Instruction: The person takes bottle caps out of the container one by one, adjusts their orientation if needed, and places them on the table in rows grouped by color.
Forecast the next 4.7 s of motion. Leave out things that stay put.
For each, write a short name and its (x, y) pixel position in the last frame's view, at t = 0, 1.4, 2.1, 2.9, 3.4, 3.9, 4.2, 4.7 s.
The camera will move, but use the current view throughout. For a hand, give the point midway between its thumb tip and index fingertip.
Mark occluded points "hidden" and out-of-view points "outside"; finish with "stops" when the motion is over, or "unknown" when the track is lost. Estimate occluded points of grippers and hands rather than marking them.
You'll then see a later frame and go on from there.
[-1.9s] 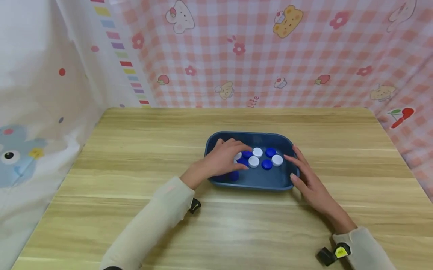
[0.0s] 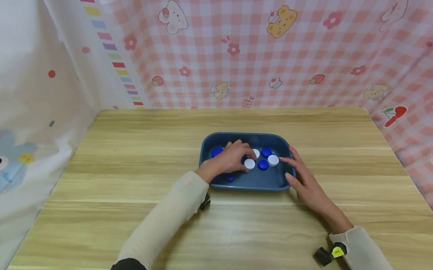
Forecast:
white bottle cap: (250, 164) (243, 164) (215, 196) (214, 210) stops
left hand: (251, 165) (243, 167) (217, 194) (212, 209) (215, 209) (215, 208) (216, 206) (224, 176)

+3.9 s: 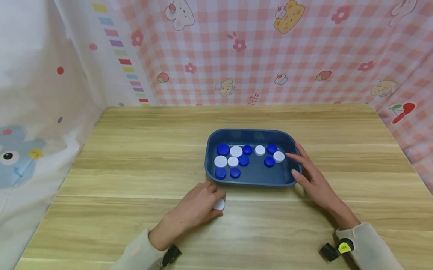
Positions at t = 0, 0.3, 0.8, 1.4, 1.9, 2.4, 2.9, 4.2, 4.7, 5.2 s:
blue bottle cap: (244, 160) (244, 160) (244, 160) (244, 160) (244, 160) (244, 160) (244, 162) (245, 160) (239, 164) (228, 182)
left hand: (221, 205) (222, 202) (230, 172) (244, 154) (247, 159) (247, 161) (246, 164) (247, 162) (242, 166) (232, 184)

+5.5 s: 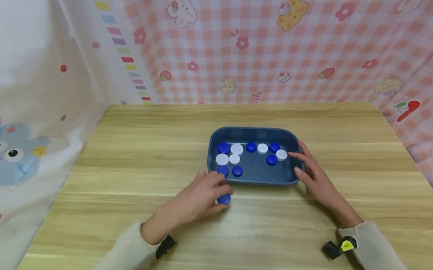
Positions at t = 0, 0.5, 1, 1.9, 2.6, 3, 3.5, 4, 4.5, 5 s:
blue bottle cap: (224, 198) (221, 216) (221, 223) (220, 227) stops
left hand: (228, 198) (224, 214) (221, 221) (221, 227) (229, 215) (234, 188) (239, 162) (249, 150) (254, 147) (251, 149)

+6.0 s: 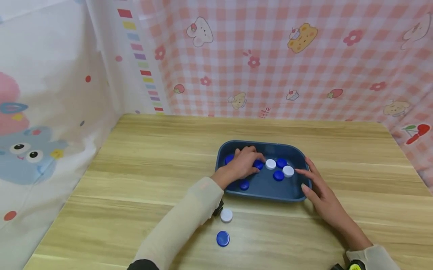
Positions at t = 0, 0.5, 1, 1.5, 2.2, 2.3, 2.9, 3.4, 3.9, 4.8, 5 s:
blue bottle cap: (258, 165) (258, 166) (258, 168) (262, 168) (258, 198) (257, 202) (242, 230) (239, 242) stops
left hand: (260, 165) (261, 166) (260, 168) (264, 170) (260, 198) (258, 202) (244, 228) (237, 238) (237, 243) (245, 241) (255, 231)

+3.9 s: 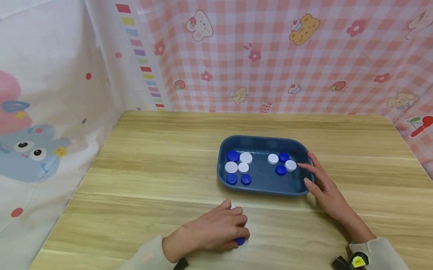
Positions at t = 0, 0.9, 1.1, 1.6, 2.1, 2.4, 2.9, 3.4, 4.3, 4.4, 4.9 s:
left hand: (240, 237) (248, 236) (257, 226) (267, 175) (272, 160) (272, 159) (274, 157) (274, 159) (273, 164) (272, 164) (270, 168)

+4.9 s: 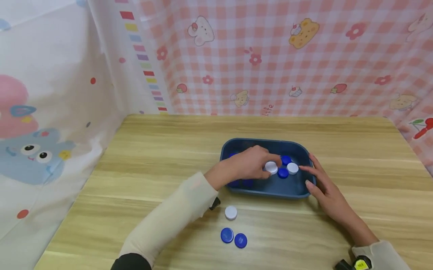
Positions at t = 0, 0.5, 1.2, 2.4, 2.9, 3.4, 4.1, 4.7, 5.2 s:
white bottle cap: (271, 167) (270, 184) (260, 210) hidden hidden hidden (245, 215) (242, 213) (242, 213)
left hand: (272, 170) (271, 186) (262, 210) (248, 215) (246, 210) (245, 209) (245, 208) (254, 170) (251, 156)

